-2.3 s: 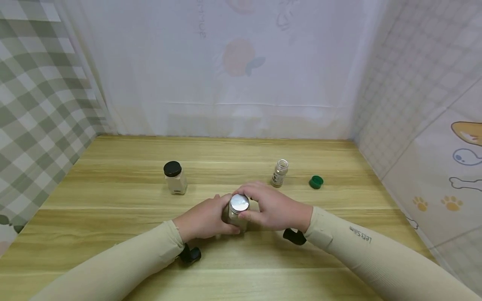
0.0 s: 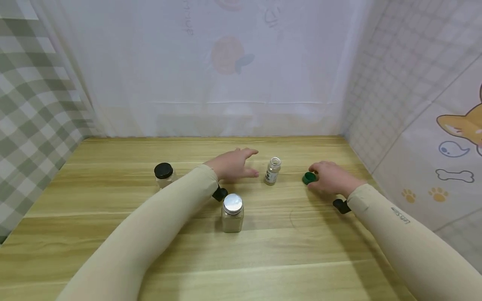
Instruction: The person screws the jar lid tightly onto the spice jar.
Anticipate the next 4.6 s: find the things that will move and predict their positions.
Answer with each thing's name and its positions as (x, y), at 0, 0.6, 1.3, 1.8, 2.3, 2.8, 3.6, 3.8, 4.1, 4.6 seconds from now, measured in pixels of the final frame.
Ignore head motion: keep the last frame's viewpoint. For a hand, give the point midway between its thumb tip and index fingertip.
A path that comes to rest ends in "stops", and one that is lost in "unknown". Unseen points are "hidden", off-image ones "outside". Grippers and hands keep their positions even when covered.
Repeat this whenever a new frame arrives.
green jar lid: (309, 177) (307, 177) (306, 177) (306, 177) (305, 177) (304, 176) (294, 166) (291, 164) (288, 162) (285, 162)
left hand: (263, 162) (279, 170) stops
right hand: (314, 179) (313, 181) (312, 181) (312, 181) (311, 181) (311, 180) (298, 170) (295, 169) (292, 167) (289, 167)

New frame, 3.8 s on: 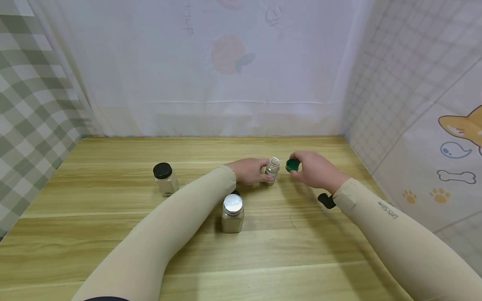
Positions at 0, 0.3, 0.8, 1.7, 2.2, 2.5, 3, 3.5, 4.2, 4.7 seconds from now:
green jar lid: (292, 165) (289, 162) (286, 163) (285, 160) (283, 160) (281, 161) (278, 161) stops
right hand: (296, 169) (292, 167) (290, 167) (287, 165) (286, 165) (283, 165) (279, 167) stops

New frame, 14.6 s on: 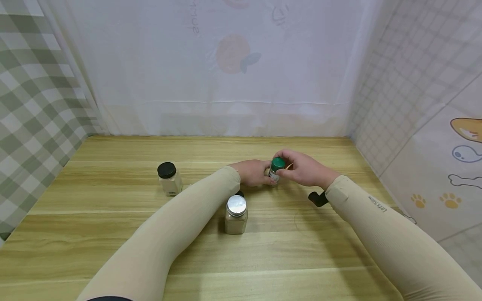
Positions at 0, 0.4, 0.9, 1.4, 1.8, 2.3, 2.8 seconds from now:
left hand: (282, 177) (283, 178) (282, 178) (282, 178) (282, 178) (281, 177) (270, 167)

